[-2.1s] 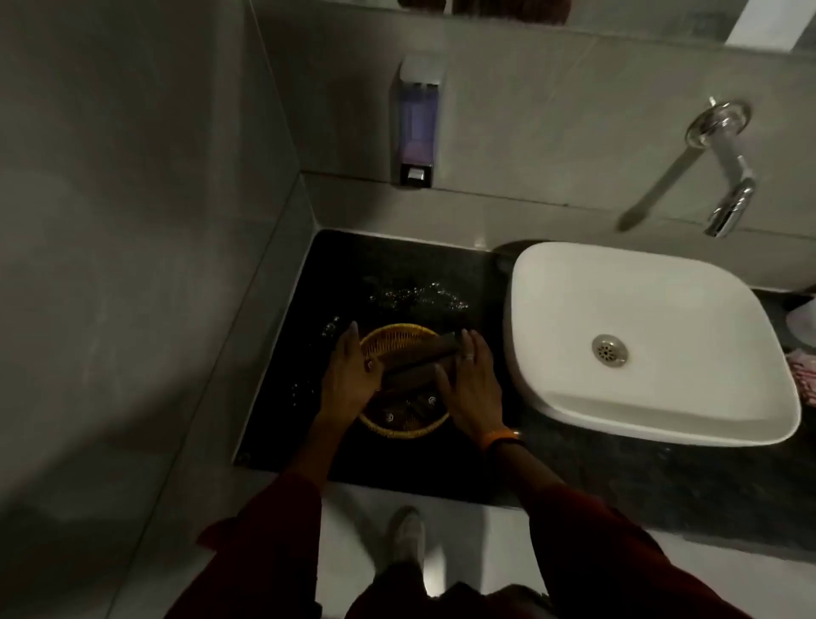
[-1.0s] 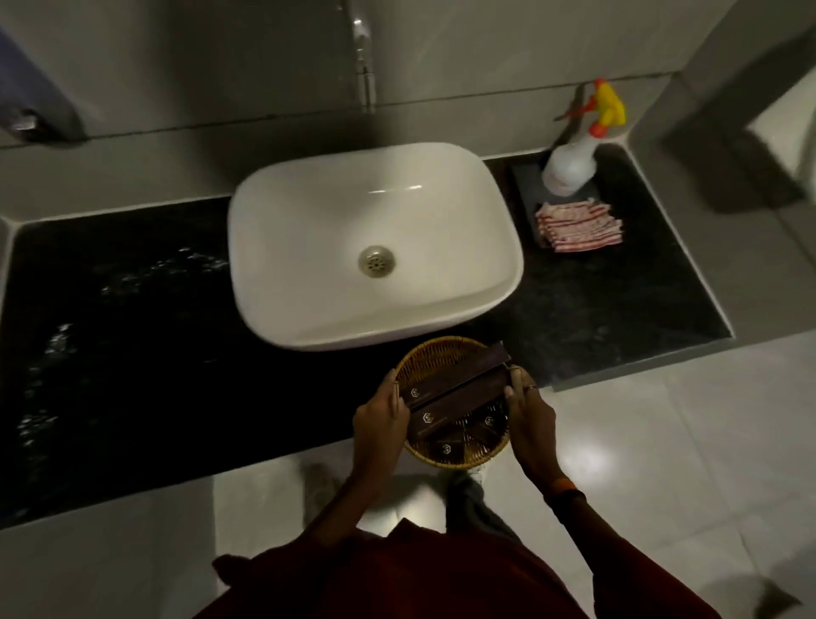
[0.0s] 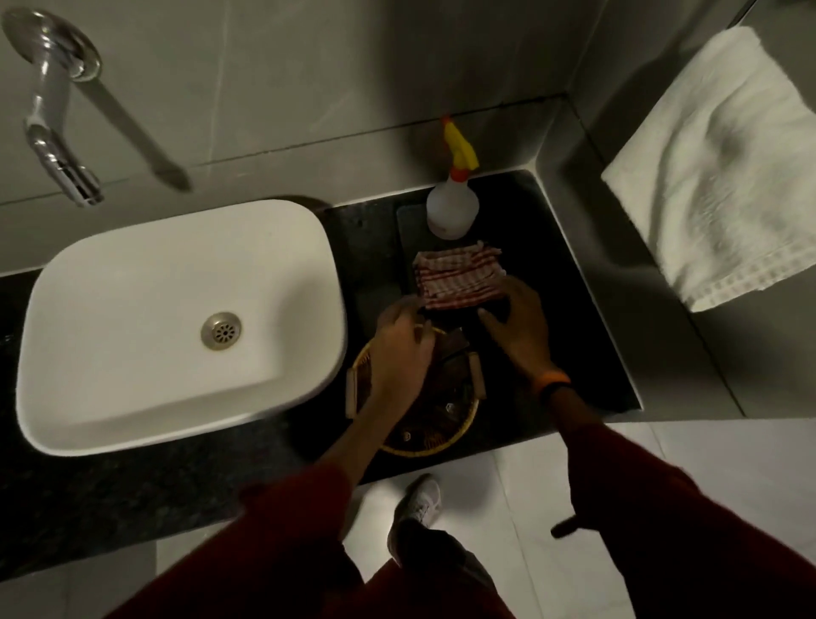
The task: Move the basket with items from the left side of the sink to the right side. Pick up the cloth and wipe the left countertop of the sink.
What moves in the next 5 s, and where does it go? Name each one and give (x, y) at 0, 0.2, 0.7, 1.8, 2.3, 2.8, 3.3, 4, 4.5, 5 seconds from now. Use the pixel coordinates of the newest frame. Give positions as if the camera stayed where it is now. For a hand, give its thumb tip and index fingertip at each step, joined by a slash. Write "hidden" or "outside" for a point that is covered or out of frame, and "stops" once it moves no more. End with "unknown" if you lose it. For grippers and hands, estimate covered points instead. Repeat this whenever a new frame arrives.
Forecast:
red and white checked cloth: (458, 276) (458, 273) (452, 264) outside (59, 470) (94, 408) (23, 343) (13, 343) outside outside
left hand: (425, 324)/(422, 302) (450, 303)/(449, 280) (426, 246)/(427, 236) outside outside outside outside outside/(2, 325) outside outside
right hand: (480, 315)/(493, 283) (477, 301)/(474, 276) (479, 237)/(472, 235) outside (6, 469)/(40, 430) (21, 409)/(65, 367) outside (7, 457)/(42, 402) (3, 460)/(41, 404) outside/(34, 409)

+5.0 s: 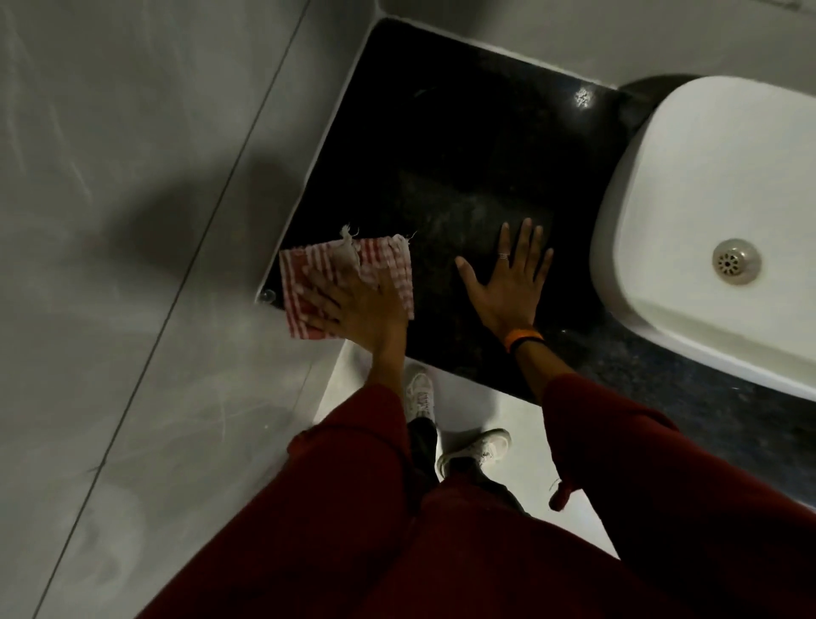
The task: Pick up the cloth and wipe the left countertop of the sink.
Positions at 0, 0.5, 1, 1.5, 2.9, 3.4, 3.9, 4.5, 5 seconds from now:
red and white checked cloth: (347, 286) (362, 288) (469, 335) (454, 366) (389, 281) (447, 242) (455, 314) (475, 138) (474, 139)
left hand: (377, 271)/(334, 264) (343, 208)/(325, 193) (401, 255)/(387, 217) (408, 263)/(394, 223) (389, 254)/(370, 218) (359, 245)/(339, 212) (361, 248)/(340, 213) (362, 248)/(340, 211) (410, 278)/(394, 237)
right hand: (460, 264)/(510, 229) (314, 321)/(324, 276) (450, 377)/(439, 338) (480, 363)/(468, 355) (421, 302)/(428, 274) (419, 229)/(424, 196) (423, 300)/(447, 264) (445, 128)/(452, 95) (473, 303)/(501, 269)

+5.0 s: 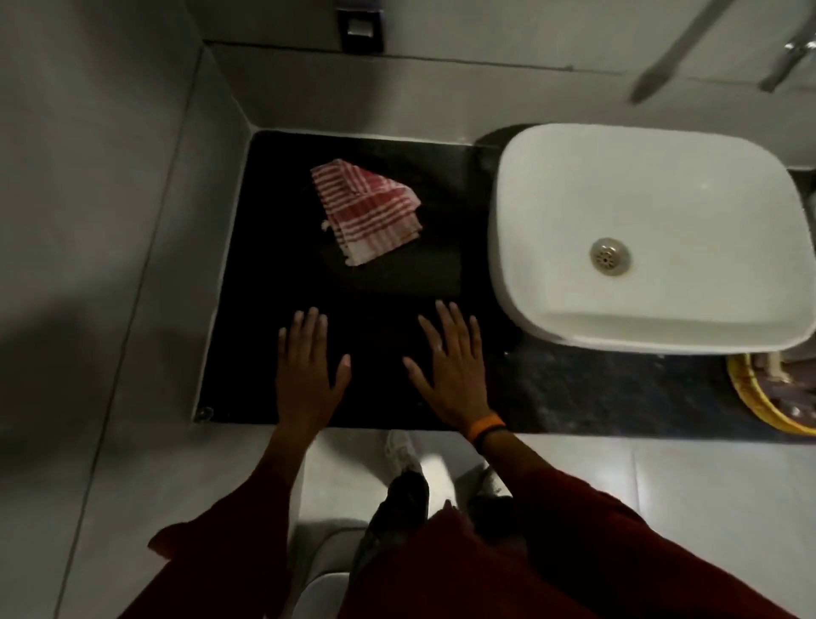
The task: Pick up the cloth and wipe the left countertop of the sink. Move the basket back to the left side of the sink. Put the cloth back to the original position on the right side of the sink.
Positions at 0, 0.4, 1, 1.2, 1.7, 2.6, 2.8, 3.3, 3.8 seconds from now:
round wicker basket with brown boxes: (780, 385) (780, 385) (779, 367) (778, 396) (539, 423) (377, 339) stops
red and white checked cloth: (369, 211) (369, 211) (369, 211) (369, 211) (369, 211) (369, 211) (360, 209) (402, 204) (759, 263)
left hand: (343, 353)/(318, 318) (623, 431)/(612, 380) (785, 369)/(777, 333) (768, 401)/(754, 364) (489, 439)/(486, 402) (322, 242)/(313, 235) (348, 207)/(329, 211) (366, 189)/(375, 187) (739, 231)/(748, 218)
right hand: (408, 358)/(424, 319) (648, 411)/(680, 378) outside outside (623, 422)/(612, 403) (412, 229)/(410, 223) (383, 204)/(401, 180) (448, 184)/(431, 190) outside/(802, 260)

